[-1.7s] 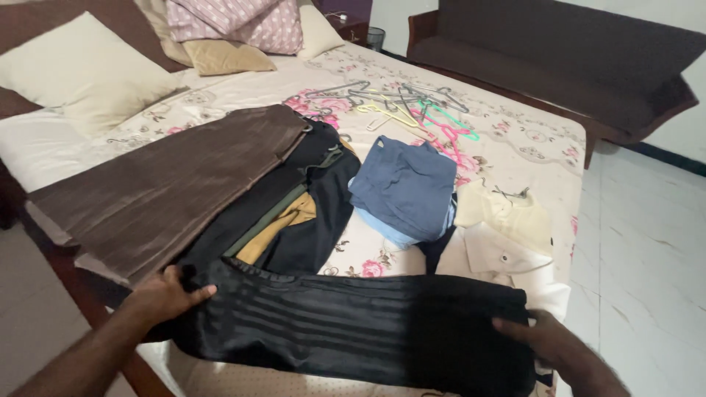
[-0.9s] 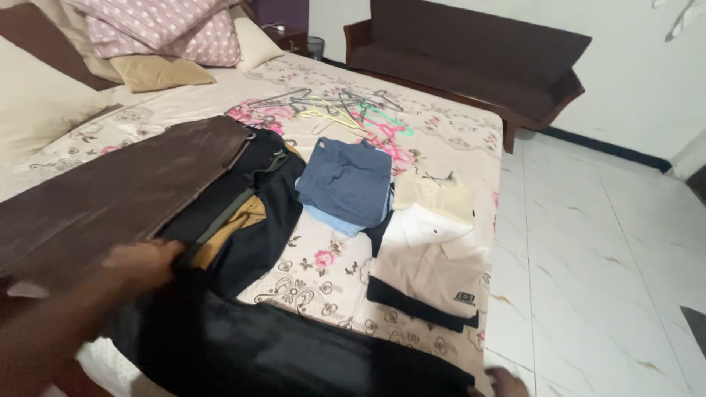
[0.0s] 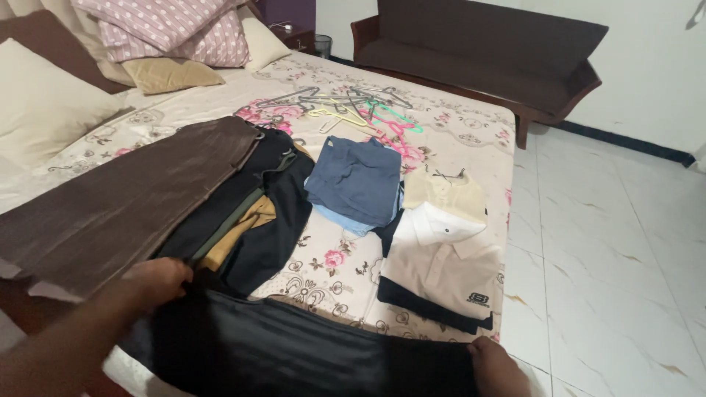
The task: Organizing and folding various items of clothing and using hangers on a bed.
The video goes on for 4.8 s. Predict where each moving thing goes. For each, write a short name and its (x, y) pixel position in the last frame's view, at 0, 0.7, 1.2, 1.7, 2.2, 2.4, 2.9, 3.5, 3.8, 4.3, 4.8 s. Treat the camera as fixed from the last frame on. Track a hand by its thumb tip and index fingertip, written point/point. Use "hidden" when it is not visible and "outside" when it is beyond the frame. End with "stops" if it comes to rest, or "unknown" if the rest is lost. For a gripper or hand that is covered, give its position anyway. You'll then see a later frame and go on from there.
black striped garment: (303, 353) (275, 356) (274, 352) (296, 348) (354, 363) (354, 367) (312, 364) (318, 361) (297, 351) (289, 356) (374, 375)
left hand: (180, 294)/(188, 284) (327, 384)/(316, 336) (327, 388)/(317, 340) (339, 385)/(329, 338) (400, 385)/(387, 335) (377, 384)/(360, 332) (294, 332)/(298, 327) (303, 363)/(290, 314) (257, 327)/(258, 285) (224, 348)/(191, 324) (343, 346)/(340, 306)
right hand: (471, 347)/(474, 349) (417, 379)/(439, 356) unknown

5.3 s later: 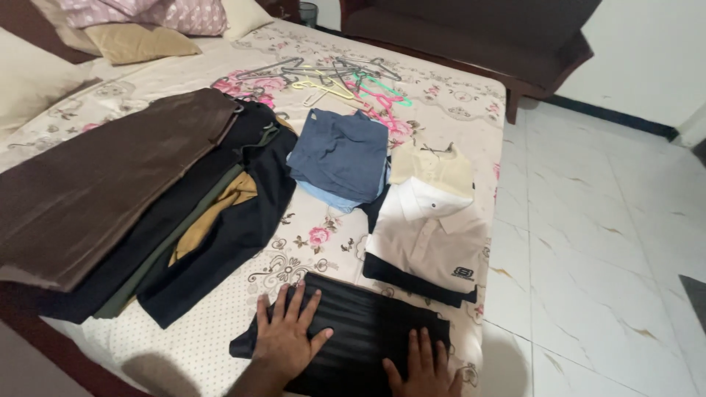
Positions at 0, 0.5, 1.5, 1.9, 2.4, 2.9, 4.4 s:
black striped garment: (355, 340) (371, 323) (381, 320) (375, 314) (324, 230) (308, 238) (308, 238)
left hand: (330, 328)/(314, 287) (323, 292)/(311, 258) (342, 300)/(317, 253) (312, 304)/(310, 273) (268, 197)/(253, 173) (214, 248)/(217, 216) (427, 168)/(403, 179)
right hand: (389, 362)/(416, 330) (441, 329)/(449, 333) (438, 330)/(463, 322) unknown

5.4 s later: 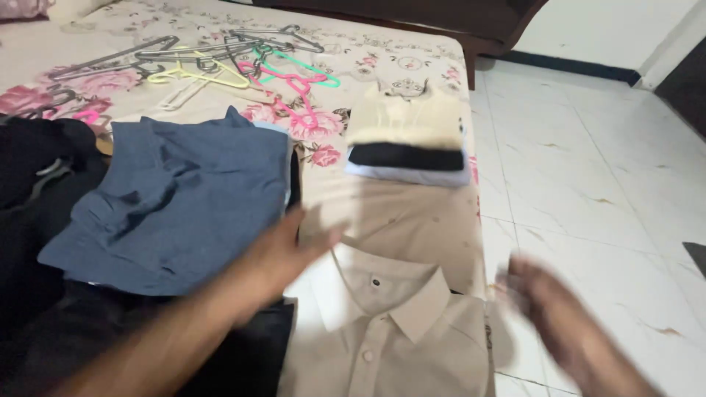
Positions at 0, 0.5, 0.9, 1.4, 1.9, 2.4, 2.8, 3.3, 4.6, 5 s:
black striped garment: (210, 358) (210, 358) (210, 358) (210, 358) (210, 358) (210, 358) (210, 358) (163, 337) (152, 254) (152, 254)
folded stack topped by white polo: (386, 336) (375, 367) (402, 291) (392, 218) stops
folded stack of blue shorts: (182, 204) (182, 204) (182, 204) (182, 204) (179, 220) (203, 129) (256, 106) stops
brown pinstriped vest: (6, 132) (6, 132) (6, 132) (6, 132) (6, 132) (6, 132) (6, 132) (6, 132) outside outside
left hand: (342, 233)/(307, 206) (354, 309)/(319, 277) (374, 236)/(346, 218) (291, 208)/(275, 158) (111, 220)/(121, 239) (137, 116)/(174, 136) (181, 61)/(179, 71) (121, 320)/(120, 294) outside outside
right hand: (517, 272)/(502, 269) (415, 345)/(431, 330) (462, 278)/(458, 269) (467, 221)/(501, 199) (209, 242)/(250, 237) (264, 126)/(276, 139) (330, 90)/(362, 81) unknown

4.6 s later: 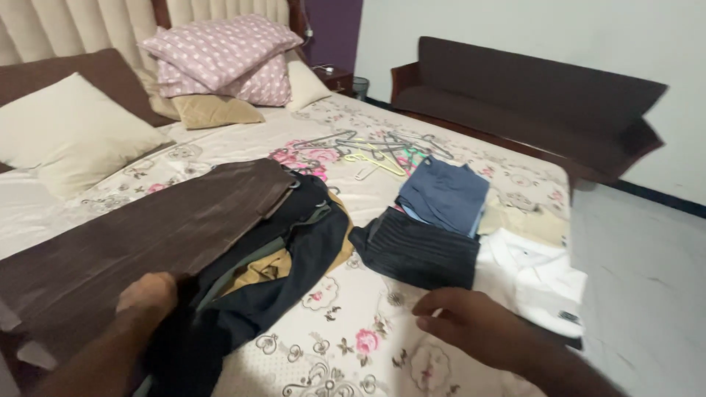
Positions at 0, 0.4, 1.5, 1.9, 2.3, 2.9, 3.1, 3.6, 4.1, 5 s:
brown pinstriped vest: (138, 243) (148, 266) (331, 352) (328, 338) (341, 337) (348, 302) (364, 296) (393, 341) outside outside
grey plastic hanger: hidden hidden (203, 258) (198, 252) (229, 229) (139, 186) (99, 198) (74, 186) (241, 350) (280, 353)
left hand: (183, 283)/(170, 284) (226, 257)/(222, 254) (225, 314)/(202, 311) (209, 298)/(191, 292) (201, 276)/(190, 264) (186, 200)/(149, 188) (178, 89)/(136, 67) (326, 167)/(315, 142) (276, 328)/(275, 322) (334, 350)/(330, 343)
right hand: (419, 322)/(418, 315) (367, 376)/(373, 367) outside outside outside (482, 389)/(480, 327) (598, 364)/(597, 339) (680, 337)/(695, 304) outside (330, 368)/(337, 337)

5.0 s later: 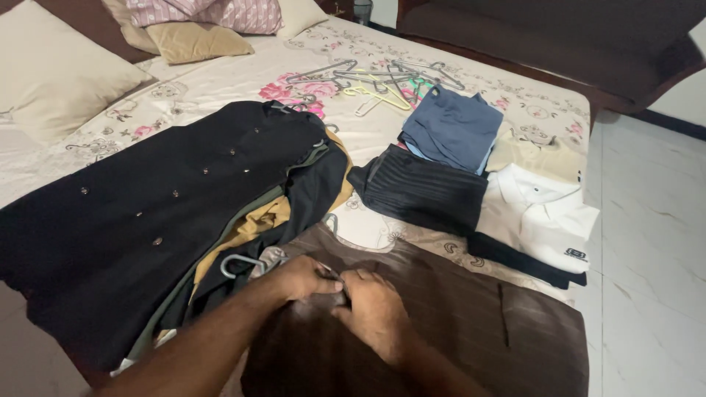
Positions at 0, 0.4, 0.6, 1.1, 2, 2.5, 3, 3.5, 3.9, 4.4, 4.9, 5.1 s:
brown pinstriped vest: (425, 331) (409, 336) (410, 340) (409, 343) (419, 370) (410, 369) (413, 388) (415, 386) (424, 386) (419, 388) (426, 385) (422, 381)
left hand: (338, 290)/(334, 283) (342, 282)/(332, 273) (342, 275)/(335, 266) (327, 325)/(325, 306) (389, 317)/(378, 305) (370, 358)/(375, 331) (424, 349)/(414, 341) (430, 315)/(426, 310) (414, 364)/(420, 348) (465, 338)/(454, 333) (464, 334)/(448, 327) (454, 360)/(443, 346)
right hand: (335, 310)/(342, 279) (351, 280)/(350, 275) (353, 283)/(352, 276) (359, 271)/(364, 267) (399, 316)/(396, 307) (402, 299)/(405, 295) (426, 325)/(427, 298) (442, 322)/(443, 313) (469, 309)/(469, 305) (476, 346)/(471, 309) (480, 334)/(477, 324) (481, 347)/(481, 338)

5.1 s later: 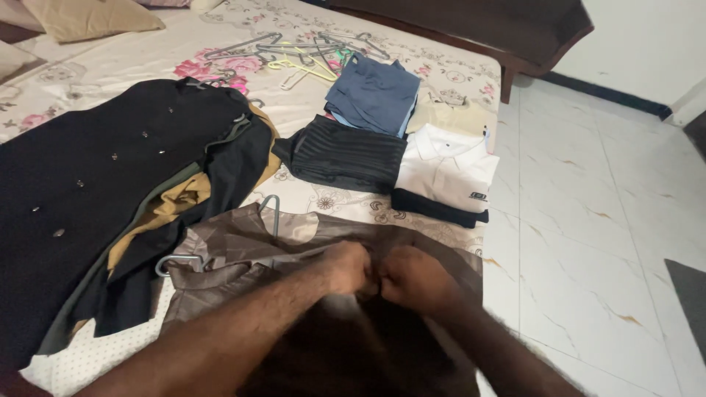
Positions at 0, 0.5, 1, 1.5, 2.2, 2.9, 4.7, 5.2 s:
brown pinstriped vest: (331, 314) (339, 319) (317, 304) (301, 304) (302, 328) (283, 326) (311, 287) (309, 288)
grey plastic hanger: (205, 264) (205, 264) (178, 248) (193, 260) (228, 302) (266, 197) (166, 35) (166, 35)
left hand: (370, 296)/(362, 286) (307, 283)/(313, 274) (213, 259)/(203, 252) (199, 232)/(207, 231) (236, 270)/(239, 266) (223, 192)/(232, 172) (157, 240)/(161, 231) (195, 300)/(205, 266)
right hand: (387, 279)/(387, 272) (428, 247)/(421, 236) (344, 328)/(342, 308) (360, 226)/(385, 177) (290, 276)/(297, 233) (353, 188)/(330, 209) unknown

